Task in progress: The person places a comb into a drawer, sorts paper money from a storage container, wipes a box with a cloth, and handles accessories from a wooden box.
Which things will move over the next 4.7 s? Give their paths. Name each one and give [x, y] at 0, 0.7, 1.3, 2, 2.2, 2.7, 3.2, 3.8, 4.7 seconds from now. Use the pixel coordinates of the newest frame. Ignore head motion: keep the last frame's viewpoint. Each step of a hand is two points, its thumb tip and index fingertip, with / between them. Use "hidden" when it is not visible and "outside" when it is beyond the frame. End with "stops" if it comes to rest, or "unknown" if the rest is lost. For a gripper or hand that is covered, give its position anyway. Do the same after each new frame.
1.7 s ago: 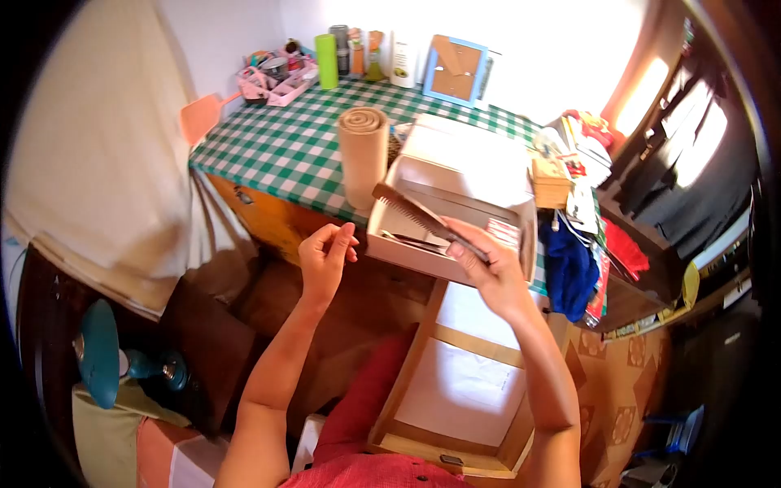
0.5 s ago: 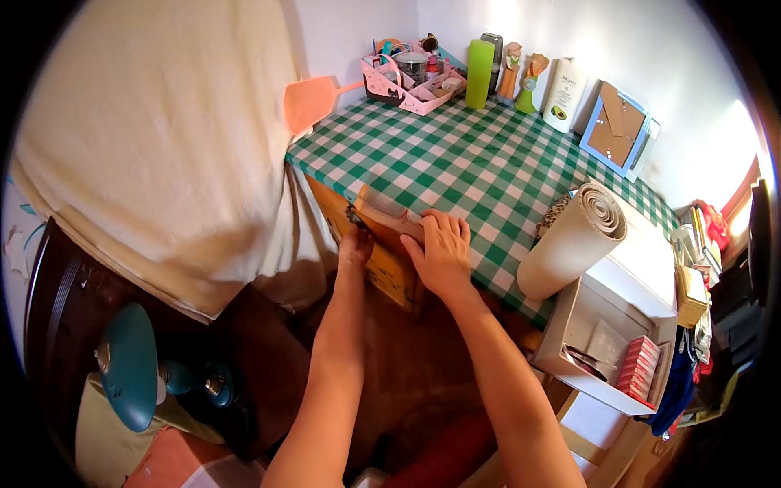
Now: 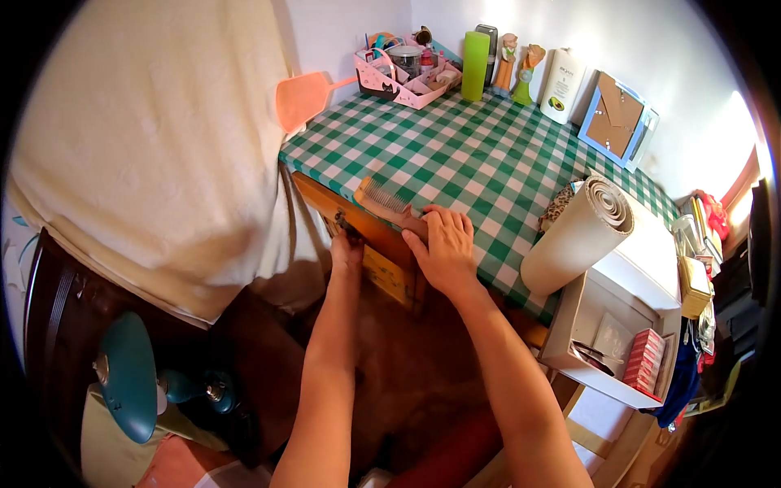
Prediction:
brown wooden comb: [394, 210] [384, 225] [319, 200] hidden hidden hidden hidden hidden hidden
small wooden drawer: [345, 221] [345, 244] [345, 244] [345, 244] [341, 243] [337, 241] [339, 238] [342, 220] [347, 224]
left hand: [338, 223]/[344, 220] [313, 216]/[315, 209] [298, 200]/[287, 191] [307, 200]/[299, 187] [320, 210]/[294, 213] [374, 187]/[304, 213] [370, 187]/[308, 201] [372, 183]/[321, 188] [536, 336]/[542, 330]
right hand: [409, 232]/[427, 220] [401, 246]/[415, 231] [400, 237]/[412, 220] [404, 236]/[413, 222] [411, 233]/[412, 220] [409, 239]/[421, 208] [407, 241]/[421, 209] [403, 254]/[396, 222] [592, 361]/[592, 346]

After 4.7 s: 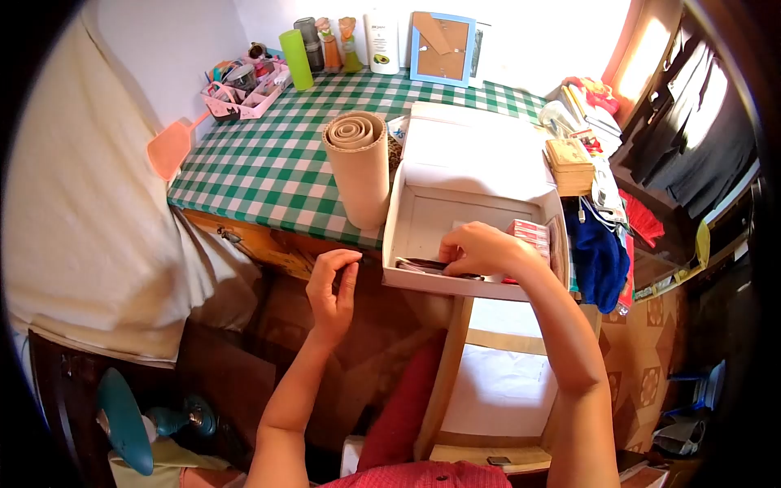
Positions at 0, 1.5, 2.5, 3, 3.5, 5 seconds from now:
small wooden drawer: [232, 235] [232, 235] [232, 235] [232, 235] [229, 233] [220, 261]
red and white striped pack: [530, 240] [533, 252] [307, 268] [251, 253] [268, 193] [252, 204]
dark sunglasses: [437, 266] [602, 243] [511, 228] stops
left hand: [353, 264]/[356, 257] [515, 272]/[541, 232] [317, 310]/[288, 227] [254, 287]/[231, 206] [234, 236]/[235, 238] [225, 210]/[222, 197]
right hand: [449, 271]/[448, 258] [616, 249]/[605, 242] [319, 309]/[322, 222] [273, 289]/[258, 214] [267, 217]/[281, 169] [255, 227]/[271, 165]

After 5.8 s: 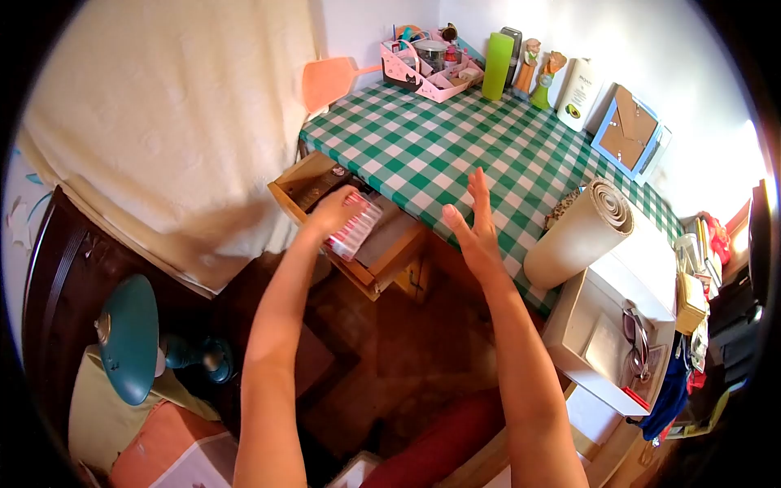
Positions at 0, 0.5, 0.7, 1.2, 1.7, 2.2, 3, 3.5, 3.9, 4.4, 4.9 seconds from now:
red and white striped pack: [354, 227] [394, 232] stops
red paper envelopes: [636, 398] [636, 398] [636, 398] [636, 398] [636, 398] [628, 393] [665, 347] [641, 364] [662, 337] [657, 329] [651, 342]
left hand: [365, 204]/[357, 195] [404, 217]/[400, 203] [390, 218]/[395, 204] [378, 221]/[378, 199] [522, 287]/[530, 283] [600, 349]/[609, 319] [618, 312]/[612, 301] [611, 311]/[608, 299] [660, 308]/[642, 293] [665, 315]/[666, 306] [660, 301]/[662, 275]
right hand: [444, 206]/[479, 171] [457, 199]/[478, 171] [457, 199]/[479, 173] [453, 205]/[467, 176] [617, 333]/[615, 315] [639, 406]/[637, 397] [678, 355]/[673, 353] [644, 385]/[650, 363] [657, 365]/[660, 335] [656, 365]/[663, 327] [659, 364]/[665, 311]

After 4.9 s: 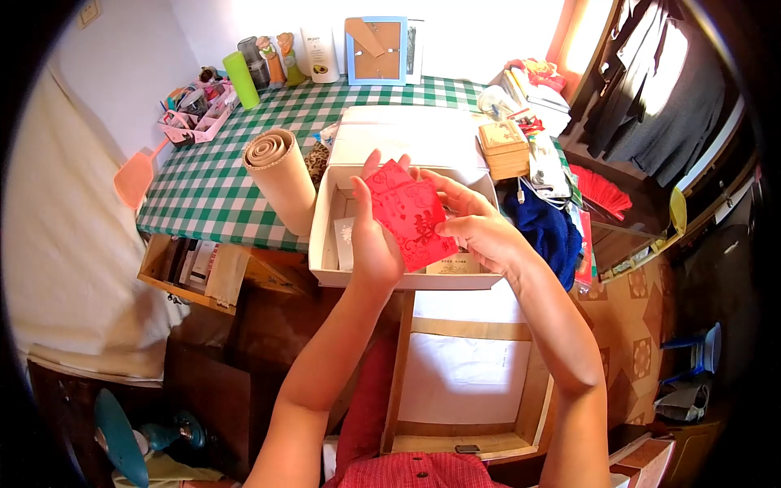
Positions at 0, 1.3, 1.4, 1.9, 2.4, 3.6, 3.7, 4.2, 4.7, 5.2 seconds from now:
red paper envelopes: [409, 216] [366, 234] [366, 234] [363, 235] [410, 261] [380, 327] [382, 332] [399, 348] [420, 363] [416, 361]
stack of bank cards: [454, 262] hidden hidden [445, 262] [423, 256] [376, 340] [378, 346] [398, 361] [420, 371] [416, 367]
stack of banknotes: [483, 215] [483, 215] [483, 215] [483, 215] hidden [480, 220] [471, 224] [521, 199] [473, 222] [477, 227]
left hand: [359, 180]/[378, 153] [352, 199]/[356, 178] unknown
right hand: [437, 229]/[418, 177] [418, 277]/[455, 275] [428, 292]/[455, 280] [452, 296]/[457, 285] [394, 214]/[409, 205] [492, 237]/[498, 230] [489, 241]/[493, 233] [520, 203]/[525, 196] [486, 234]/[488, 222] [473, 232]/[493, 207]

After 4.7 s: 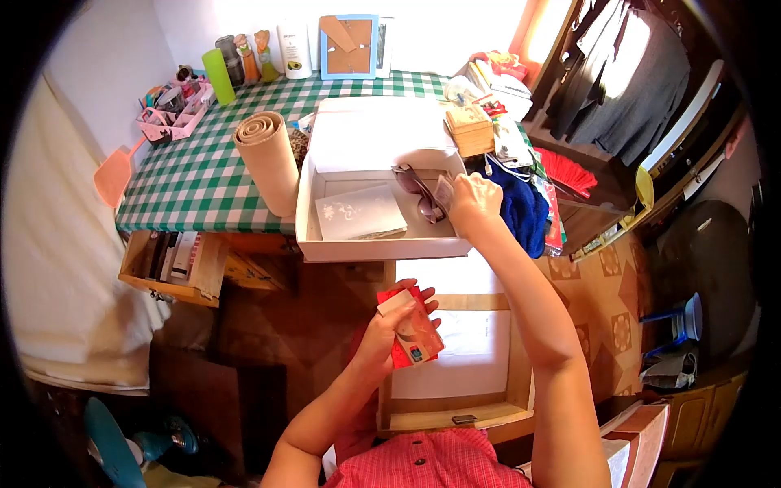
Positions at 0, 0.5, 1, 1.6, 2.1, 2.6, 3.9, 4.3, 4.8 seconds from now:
red paper envelopes: [409, 327] [405, 325] [407, 320] [351, 293] [267, 255] [233, 202] [225, 196] stops
stack of bank cards: [411, 328] [407, 327] [412, 318] hidden hidden hidden hidden [226, 196] [226, 196]
stack of banknotes: [445, 194] [450, 200] [481, 237] [392, 310] [244, 255] [230, 192] [220, 189] [195, 200] [341, 176]
left hand: [412, 301]/[413, 281] [409, 301]/[408, 282] [403, 285]/[408, 274] [344, 273]/[378, 253] [240, 259]/[225, 251] [223, 195]/[214, 195] [222, 189]/[216, 196] [191, 191]/[196, 193] [253, 266]/[252, 256]
right hand: [459, 204]/[459, 194] [447, 205]/[463, 182] [475, 227]/[470, 213] [389, 306]/[392, 264] [316, 270]/[315, 236] [351, 286]/[342, 277] [368, 299]/[359, 293] [347, 296]/[339, 281] [364, 185]/[364, 171]

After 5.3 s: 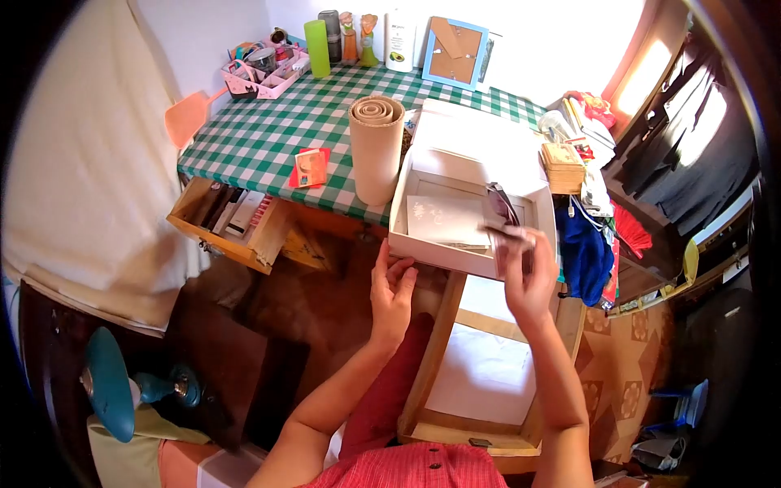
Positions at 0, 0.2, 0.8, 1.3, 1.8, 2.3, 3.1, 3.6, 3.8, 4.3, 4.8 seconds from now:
stack of banknotes: [509, 237] [573, 241] [572, 262] [555, 212] [544, 305] [526, 364] [471, 334] [451, 354] [453, 358] [459, 353] [450, 350]
wide wooden drawer: [354, 231] [354, 231] [354, 231] [364, 236] [370, 240] [371, 237] [367, 238] [353, 277] [349, 290] [339, 315] [334, 326]
left hand: [412, 270]/[389, 241] [411, 272]/[385, 241] [433, 270]/[445, 263] [430, 232]/[436, 214] [365, 236]/[366, 235] [353, 227]/[361, 224] [353, 231]/[361, 243] [333, 320]/[330, 312] [325, 349]/[321, 338] [320, 390]/[318, 378] [311, 400]/[313, 395]
right hand: [515, 242]/[517, 237] [572, 241]/[572, 230] [571, 260]/[571, 249] [553, 211]/[555, 203] [544, 304]/[541, 292] [524, 365]/[521, 355] [474, 339]/[470, 336] [453, 358]/[446, 348] [456, 361]/[448, 352] [461, 357]/[453, 347] [451, 352]/[444, 342]

